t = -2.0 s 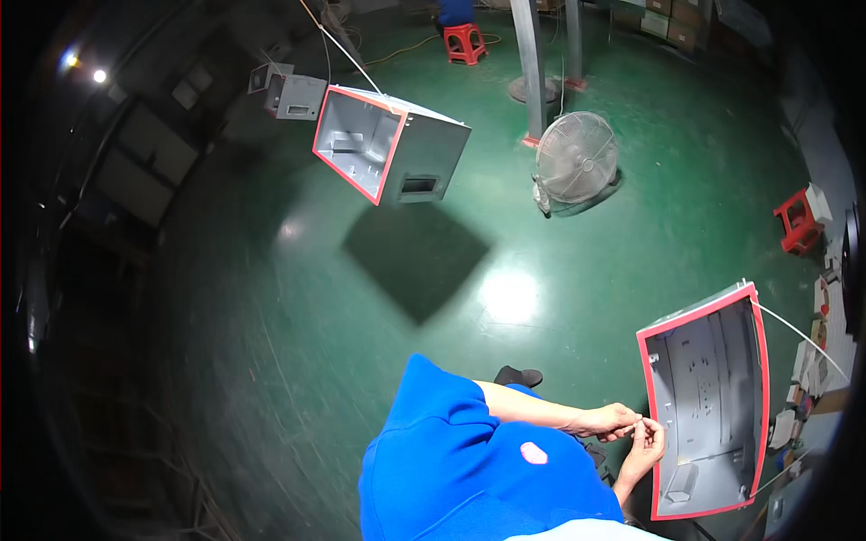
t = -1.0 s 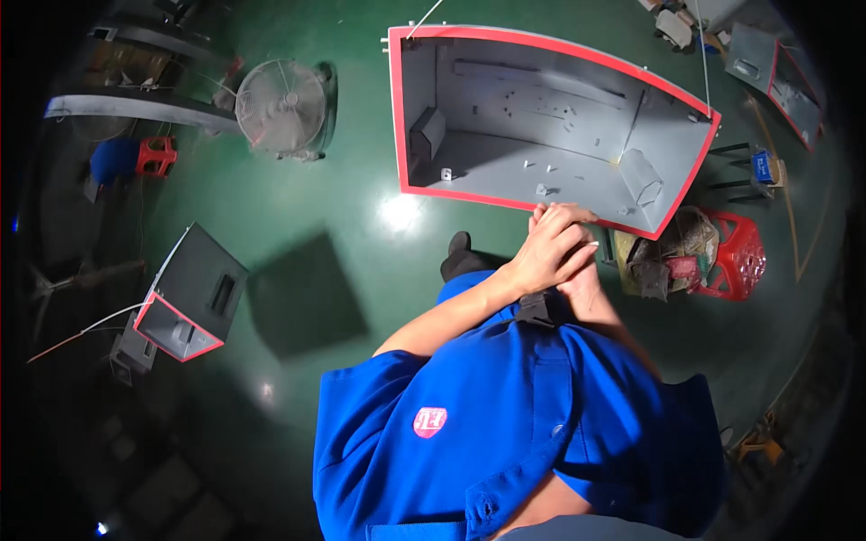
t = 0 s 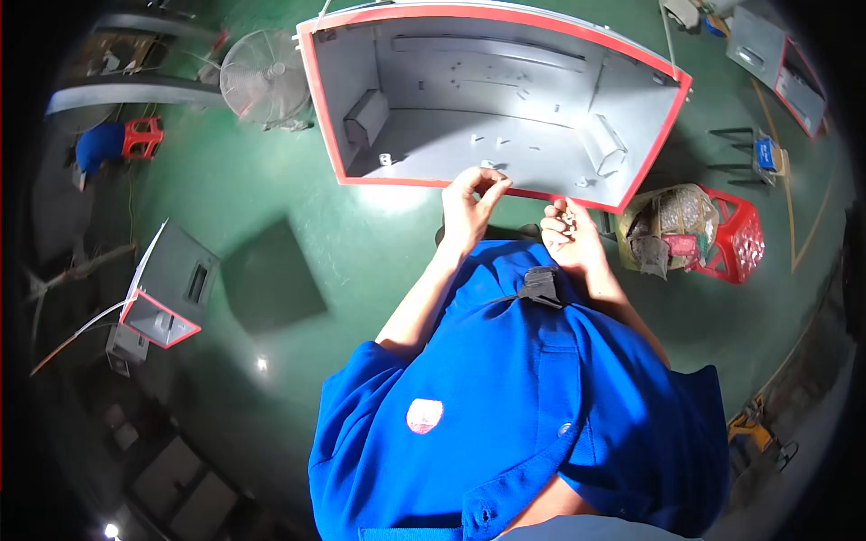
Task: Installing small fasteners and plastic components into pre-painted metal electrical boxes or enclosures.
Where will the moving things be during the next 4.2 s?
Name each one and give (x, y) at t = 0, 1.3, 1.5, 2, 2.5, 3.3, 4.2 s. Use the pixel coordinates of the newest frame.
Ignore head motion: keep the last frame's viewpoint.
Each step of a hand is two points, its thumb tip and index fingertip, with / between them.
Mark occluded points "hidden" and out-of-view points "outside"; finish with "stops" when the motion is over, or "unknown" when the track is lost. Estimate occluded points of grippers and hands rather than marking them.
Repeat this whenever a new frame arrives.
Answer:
handful of small white plastic plugs: (567, 223) hidden hidden hidden hidden hidden (620, 139)
left hand: (504, 184)/(498, 182) (587, 209)/(603, 221) (589, 204)/(603, 214) (596, 207)/(608, 217) (604, 179)/(618, 181) (605, 131)/(626, 125) (606, 128)/(613, 111)
right hand: (569, 197)/(558, 204) (597, 241)/(602, 240) (605, 252)/(607, 242) (608, 232)/(611, 227) (633, 199)/(636, 194) (642, 153)/(637, 147) (595, 74)/(590, 67)

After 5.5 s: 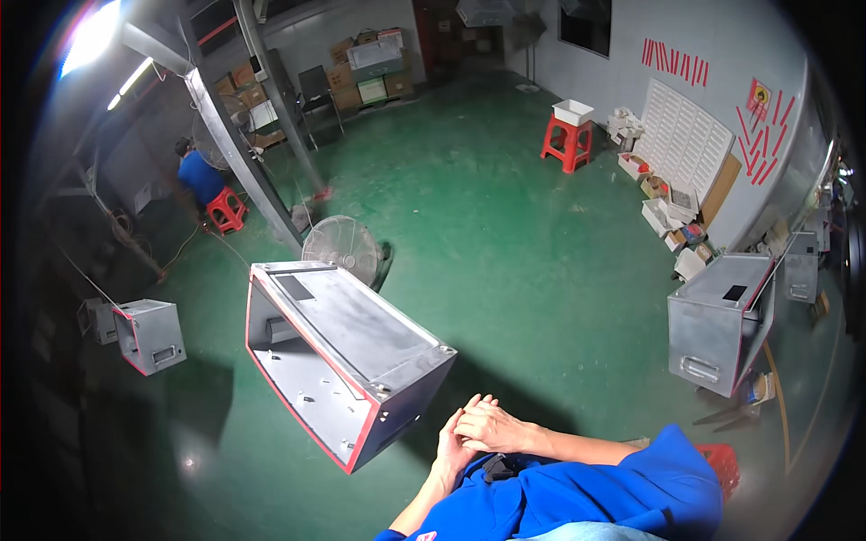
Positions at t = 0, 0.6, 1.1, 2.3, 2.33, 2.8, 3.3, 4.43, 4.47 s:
left hand: (462, 409)/(480, 395) (498, 407)/(517, 393) (523, 397)/(539, 392) (577, 411)/(579, 413) (578, 412)/(580, 414) (581, 414)/(586, 414) (605, 407)/(615, 411) (673, 398)/(677, 396) (675, 399)/(678, 397)
right hand: (466, 442)/(461, 433) (503, 429)/(499, 425) (536, 417)/(531, 413) (579, 437)/(577, 425) (579, 437)/(578, 426) (593, 435)/(592, 430) (621, 428)/(621, 422) (709, 342)/(706, 338) (713, 329)/(710, 325)

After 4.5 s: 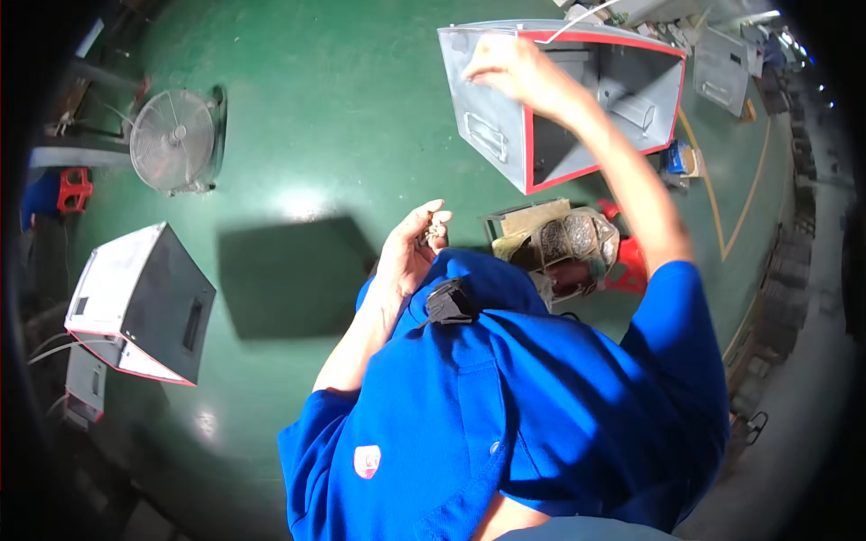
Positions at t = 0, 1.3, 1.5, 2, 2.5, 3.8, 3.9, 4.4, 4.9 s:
handful of small white plastic plugs: (434, 231) (401, 227) (394, 226) (393, 221) (417, 211) (423, 231) (418, 229) (419, 230) (435, 239)
left hand: (423, 210)/(436, 203) (396, 202)/(412, 199) (387, 200)/(404, 197) (379, 191)/(401, 188) (389, 188)/(413, 178) (407, 210)/(431, 199) (406, 210)/(430, 199) (405, 209)/(429, 196) (424, 218)/(446, 206)
right hand: (475, 86)/(467, 78) (460, 66)/(461, 65) (445, 62)/(448, 61) (412, 106)/(408, 88) (396, 199)/(392, 186) (360, 83)/(358, 94) (357, 94)/(362, 104) (362, 107)/(367, 101) (332, 123)/(332, 110)

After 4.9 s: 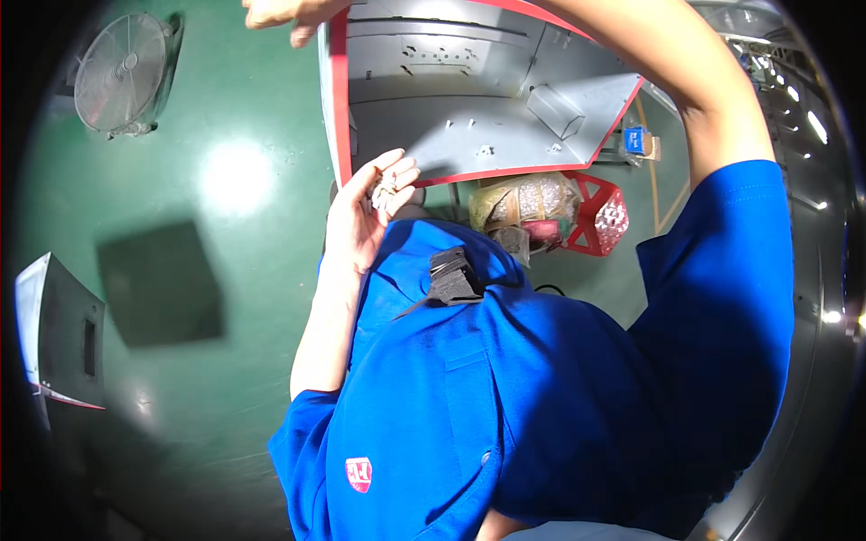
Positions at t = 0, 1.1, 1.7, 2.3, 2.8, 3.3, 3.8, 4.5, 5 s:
handful of small white plastic plugs: (383, 192) (553, 191) (552, 192) hidden hidden (567, 119) (556, 59) outside outside
left hand: (372, 166)/(398, 153) (550, 164)/(560, 175) (561, 171)/(565, 179) (578, 167)/(578, 177) (575, 140)/(576, 158) (572, 111)/(581, 117) (561, 60)/(569, 66) outside outside
right hand: (272, 43)/(276, 28) (588, 174)/(591, 171) (597, 137)/(595, 136) (569, 144)/(567, 143) (549, 135)/(548, 135) (552, 105)/(549, 105) (569, 53)/(568, 55) (622, 19)/(624, 21) (684, 47)/(686, 49)

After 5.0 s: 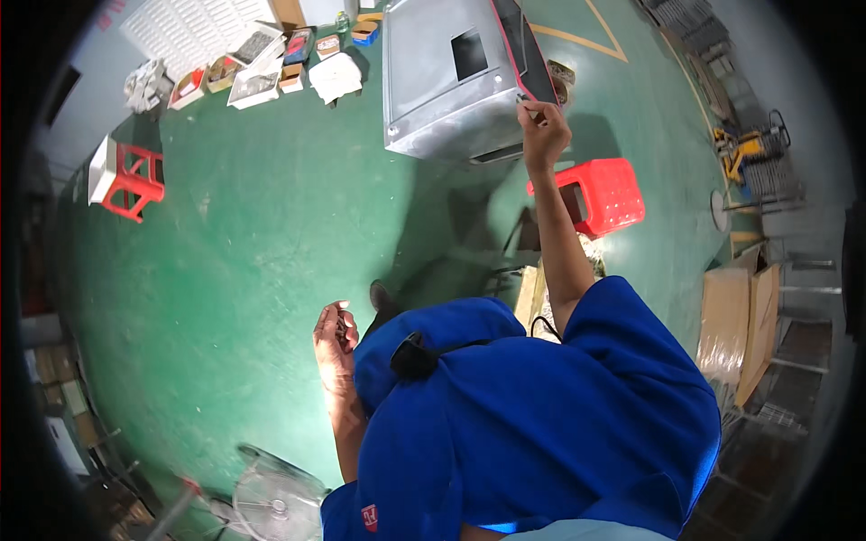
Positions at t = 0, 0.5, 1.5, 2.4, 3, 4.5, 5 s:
handful of small white plastic plugs: (342, 331) (339, 308) (432, 338) (456, 379) (468, 378) (509, 383) (487, 390)
left hand: (331, 307)/(344, 303) (338, 282)/(352, 283) (433, 314)/(447, 315) (463, 355)/(473, 358) (478, 355)/(488, 361) (511, 361)/(520, 370) (487, 372)/(493, 385)
right hand: (522, 109)/(527, 108) (544, 134)/(551, 130) (611, 176)/(602, 178) (485, 330)/(483, 329) (546, 311)/(548, 305) (568, 340)/(570, 342) (586, 287)/(586, 287)

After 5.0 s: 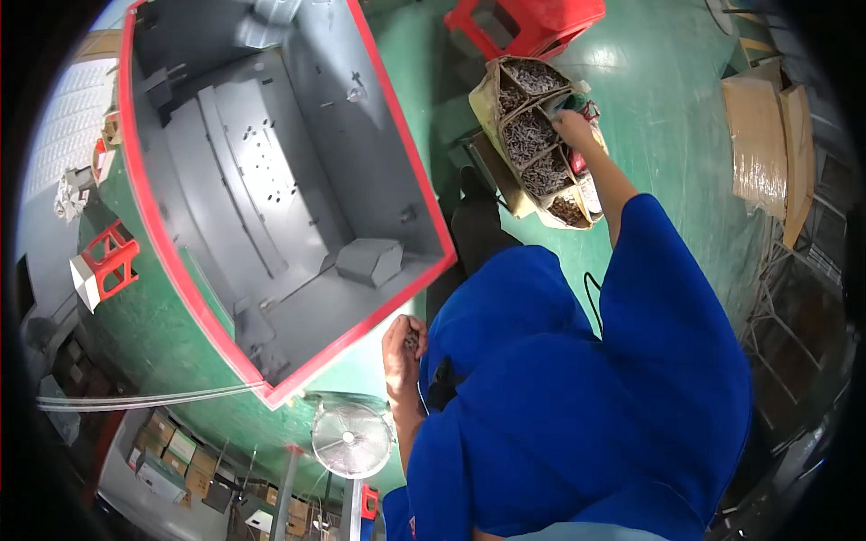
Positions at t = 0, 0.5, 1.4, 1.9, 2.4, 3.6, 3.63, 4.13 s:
handful of small white plastic plugs: (410, 341) (481, 325) (492, 332) (465, 348) (461, 352) hidden hidden hidden
left hand: (403, 318)/(417, 329) (472, 302)/(484, 318) (473, 313)/(495, 323) (443, 328)/(471, 337) (437, 336)/(466, 343) (433, 335)/(462, 338) stops
right hand: (555, 124)/(557, 122) (539, 76)/(540, 78) (544, 54)/(545, 51) (352, 160)/(345, 160) (369, 195)/(363, 198) (385, 230)/(379, 234) (386, 230)/(379, 234) (386, 224)/(384, 227)

